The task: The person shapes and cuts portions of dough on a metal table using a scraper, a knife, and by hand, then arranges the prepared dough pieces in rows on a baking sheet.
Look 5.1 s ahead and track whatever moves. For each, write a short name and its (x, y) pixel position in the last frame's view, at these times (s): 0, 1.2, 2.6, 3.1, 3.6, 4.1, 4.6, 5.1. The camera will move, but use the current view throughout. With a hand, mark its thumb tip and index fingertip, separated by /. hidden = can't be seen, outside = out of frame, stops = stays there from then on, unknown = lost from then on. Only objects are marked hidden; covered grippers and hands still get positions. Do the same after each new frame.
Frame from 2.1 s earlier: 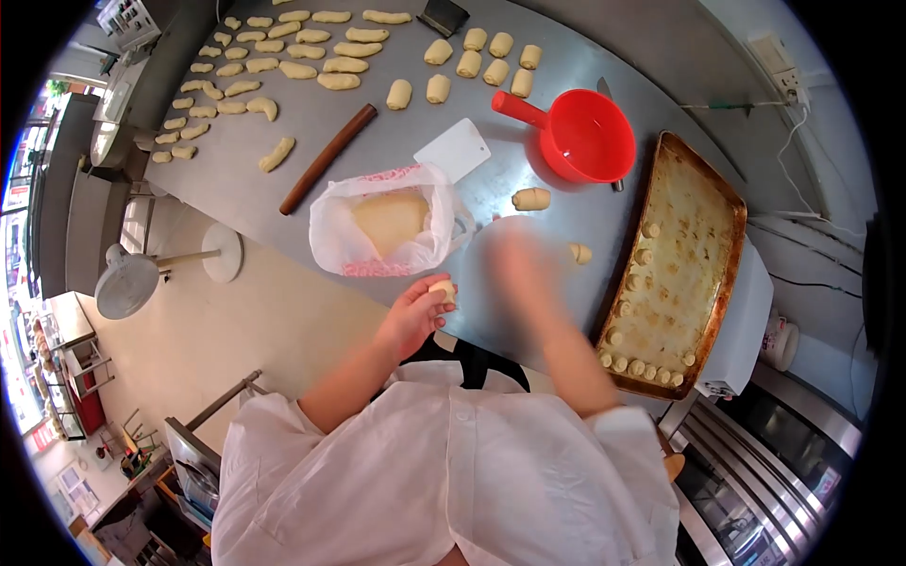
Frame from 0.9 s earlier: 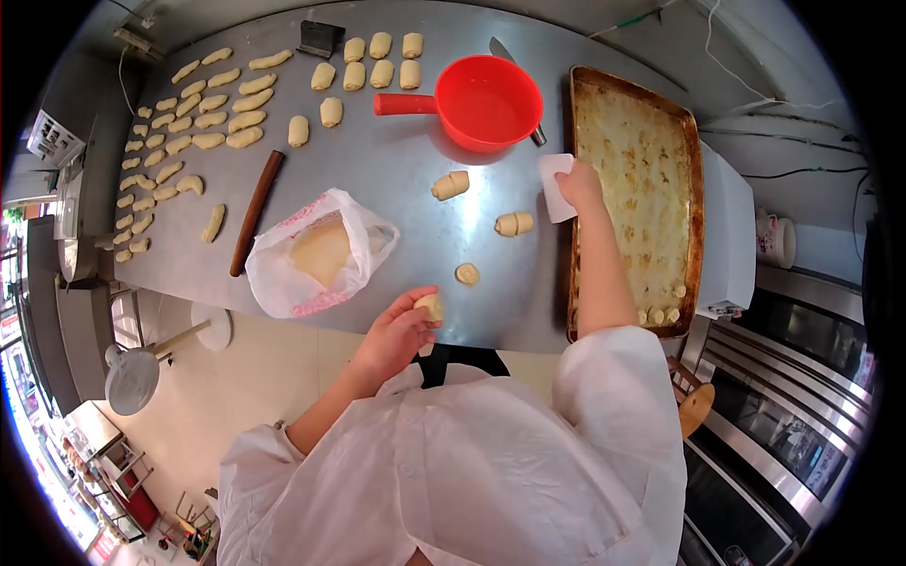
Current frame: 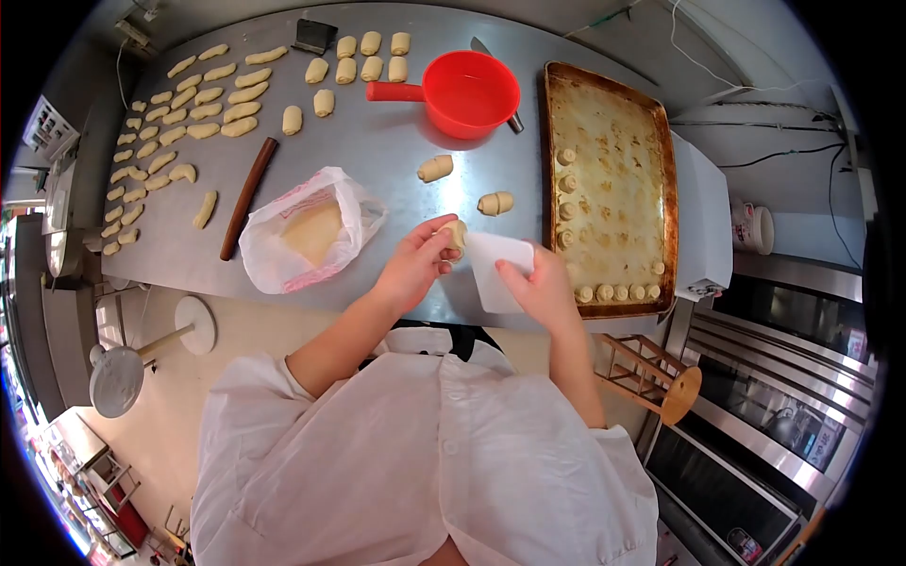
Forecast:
half roll of dough: (453, 233) (368, 257) (398, 242) (380, 256) (291, 236) (334, 236) (390, 238) (537, 230)
half roll of dough: hidden (475, 109) (395, 245) (443, 231) (295, 216) (311, 209) (445, 231) (581, 260)
left hand: (445, 230)/(455, 220) (361, 261)/(366, 243) (380, 233)/(401, 218) (357, 254)/(378, 232) (286, 245)/(284, 219) (297, 239)/(294, 221) (367, 232)/(396, 223) (541, 231)/(540, 218)
right hand: (506, 258)/(511, 247) (472, 116)/(482, 103) (406, 253)/(395, 227) (461, 225)/(441, 210) (298, 224)/(292, 203) (317, 216)/(313, 201) (461, 233)/(444, 218) (586, 260)/(584, 249)

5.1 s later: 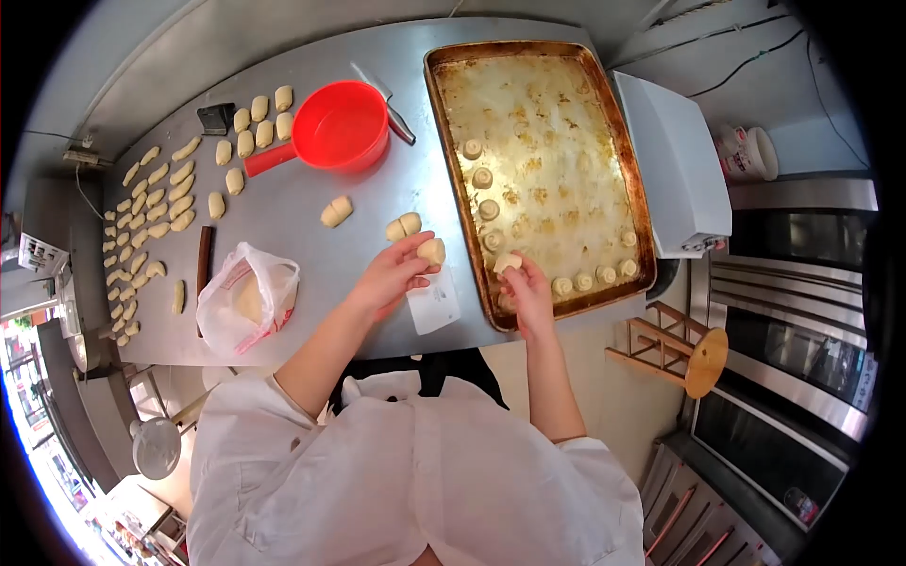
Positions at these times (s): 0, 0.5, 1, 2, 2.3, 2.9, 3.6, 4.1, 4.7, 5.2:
half roll of dough: (432, 250) (417, 217) (456, 94) stops
half roll of dough: (507, 263) (466, 119) stops
half roll of dough: (330, 216) (330, 216) (330, 216) (330, 216) (330, 216) (330, 216) (333, 212) (339, 240) (336, 288) (313, 301)
half roll of dough: (343, 207) (343, 207) (343, 207) (343, 207) (343, 207) (343, 207) (341, 205) (347, 239) (350, 275) (336, 267)
left hand: (424, 256)/(431, 237) (420, 222)/(415, 203) (453, 97)/(456, 81) (464, 174)/(469, 144) (422, 291)/(423, 265) (377, 323)/(376, 304) (331, 226)/(316, 204) (327, 251)/(321, 232) (320, 295)/(322, 280) (292, 305)/(295, 302)
right hand: (506, 265)/(509, 250) (464, 125)/(470, 107) (480, 148)/(501, 116) (519, 285)/(512, 265) (508, 260)/(502, 237) (483, 164)/(479, 142) (344, 217)/(327, 193) (338, 246)/(332, 230) (334, 284)/(333, 267) (320, 270)/(328, 256)

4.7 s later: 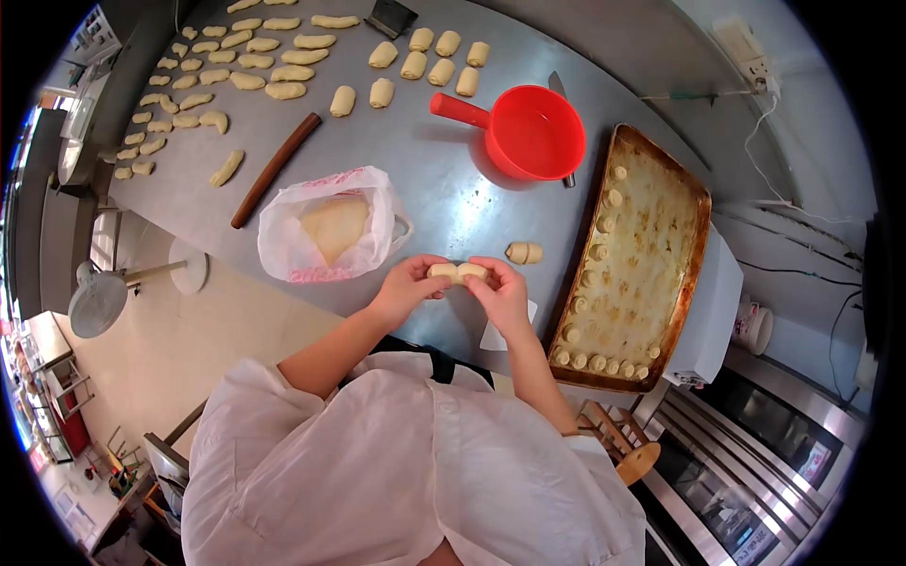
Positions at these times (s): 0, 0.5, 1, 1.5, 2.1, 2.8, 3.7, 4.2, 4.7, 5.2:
white plastic dough scraper: (503, 328) (503, 328) (503, 328) (503, 328) (503, 328) (503, 328) (503, 328) (494, 301) (479, 232) (469, 294)
steel kitchen knife: (565, 129) (565, 129) (565, 129) (565, 129) (572, 133) (442, 305) (565, 237) stops
half roll of dough: (442, 272) (399, 265) (413, 268) (415, 265) (410, 275) (413, 271) (413, 285) (403, 268) (396, 277) (428, 270)
half roll of dough: (471, 272) (459, 255) (452, 269) (451, 270) stops
left hand: (446, 280)/(446, 263) (392, 264)/(391, 260) (420, 281)/(410, 260) (425, 277)/(412, 258) (418, 281)/(411, 265) (417, 283)/(410, 265) (412, 281)/(415, 275) (411, 277)/(410, 260) (399, 282)/(398, 267) (426, 277)/(432, 262)
right hand: (467, 278)/(470, 260) (457, 255)/(468, 245) (462, 282)/(481, 268) (493, 310)/(544, 284) (573, 170)/(581, 159) (446, 352)/(460, 347) (540, 280)/(563, 266) (491, 302)/(528, 279) (485, 228)/(494, 213) (472, 301)/(482, 283)

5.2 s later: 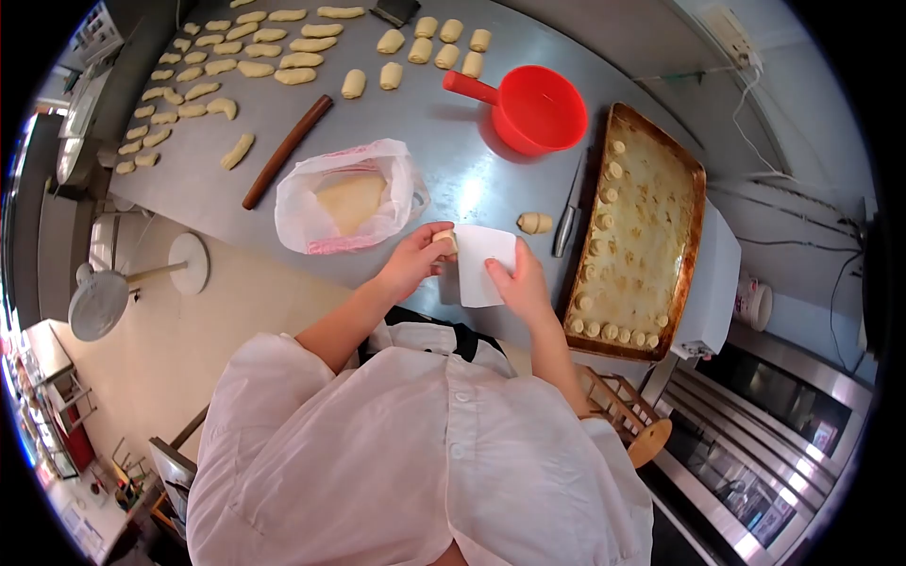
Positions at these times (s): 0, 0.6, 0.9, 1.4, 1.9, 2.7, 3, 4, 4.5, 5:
white plastic dough scraper: (483, 265) (507, 290) stops
half roll of dough: (444, 239) (414, 249) (404, 251) (423, 242) (439, 248) (425, 242) (367, 212) (398, 203) (620, 141) (621, 129)
half roll of dough: (460, 243) (453, 245) (465, 230) (544, 111) (548, 89) (436, 233) (431, 211) (483, 214) (628, 274) (660, 196)
left hand: (446, 240)/(450, 229) (411, 243)/(414, 235) (402, 244)/(405, 237) (418, 232)/(425, 225) (436, 245)/(442, 230) (414, 246)/(432, 227) (354, 225)/(361, 203) (375, 188)/(404, 187) (627, 152)/(629, 134) (627, 134)/(632, 125)
right hand: (493, 261)/(501, 245) (450, 249)/(462, 238) (461, 232)/(468, 226) (543, 111)/(546, 93) (544, 92)/(546, 87) (432, 240)/(429, 216) (418, 219)/(422, 200) (498, 212)/(476, 205) (644, 280)/(634, 269) (666, 198)/(668, 190)

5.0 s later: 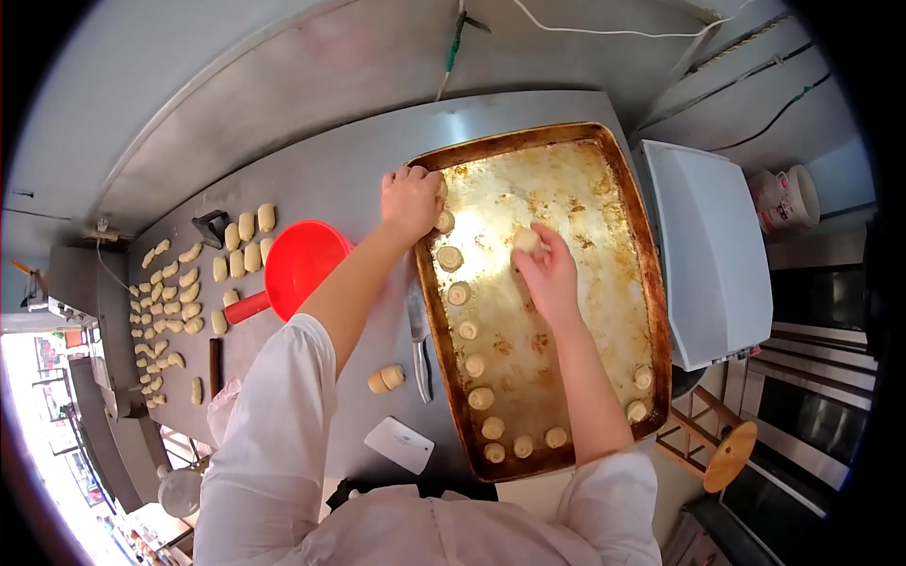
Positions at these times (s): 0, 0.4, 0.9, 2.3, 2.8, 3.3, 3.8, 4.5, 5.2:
half roll of dough: (528, 242) (476, 180) stops
half roll of dough: (378, 382) (378, 382) hidden (316, 467) (258, 467) (230, 462) (258, 454) (255, 443) hidden
half roll of dough: (394, 375) (394, 375) hidden (329, 466) (262, 462) (272, 361) (313, 282) (241, 455) (236, 415)
left hand: (437, 197)/(438, 178) (441, 199)/(434, 168) (405, 379)/(407, 353) (315, 486)/(309, 462) (247, 475)/(250, 463) (216, 468)/(223, 452) (246, 463)/(248, 442) (234, 449)/(247, 437) (239, 430)/(236, 418)
right hand: (521, 252)/(530, 228) (473, 188)/(479, 168) (462, 208)/(482, 166) (320, 479)/(313, 455) (256, 473)/(251, 457) (261, 375)/(260, 350) (306, 285)/(299, 268) (240, 462)/(227, 444) (237, 422)/(232, 414)

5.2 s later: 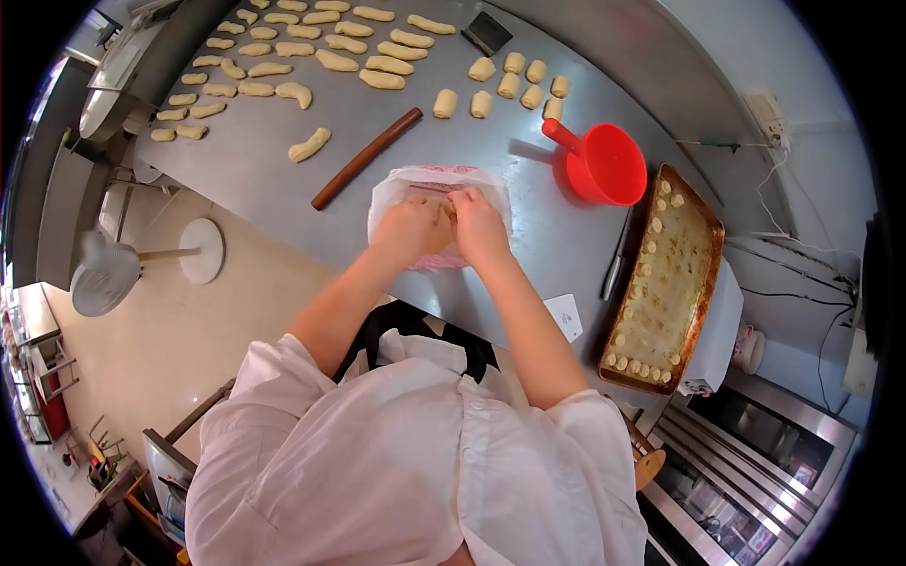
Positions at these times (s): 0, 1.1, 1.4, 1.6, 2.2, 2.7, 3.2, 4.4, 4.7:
white plastic bag of sesame seeds: (439, 216) (439, 216) (439, 216) (439, 216) (439, 216) (439, 216) (439, 216) (460, 222) (491, 214)
half roll of dough: hidden (596, 299) (646, 334) (645, 343) (639, 344) (631, 342) (626, 338) (632, 344) (632, 344)
half roll of dough: (449, 205) (639, 322) (666, 358) (660, 355) (651, 351) (645, 344) (639, 344) (644, 350) (644, 350)
left hand: (431, 224)/(437, 208) (598, 290)/(599, 289) (648, 341)/(651, 330) (644, 350)/(652, 342) (636, 354)/(648, 343) (626, 350)/(640, 341) (623, 345)/(631, 337) (440, 244)/(449, 203) (444, 233)/(456, 194)
right hand: (458, 213)/(457, 201) (644, 327)/(639, 317) (669, 361)/(665, 356) (663, 356)/(664, 351) (646, 353)/(658, 346) (648, 356)/(662, 345) (637, 353)/(641, 340) (483, 240)/(485, 216) (533, 231)/(540, 199)

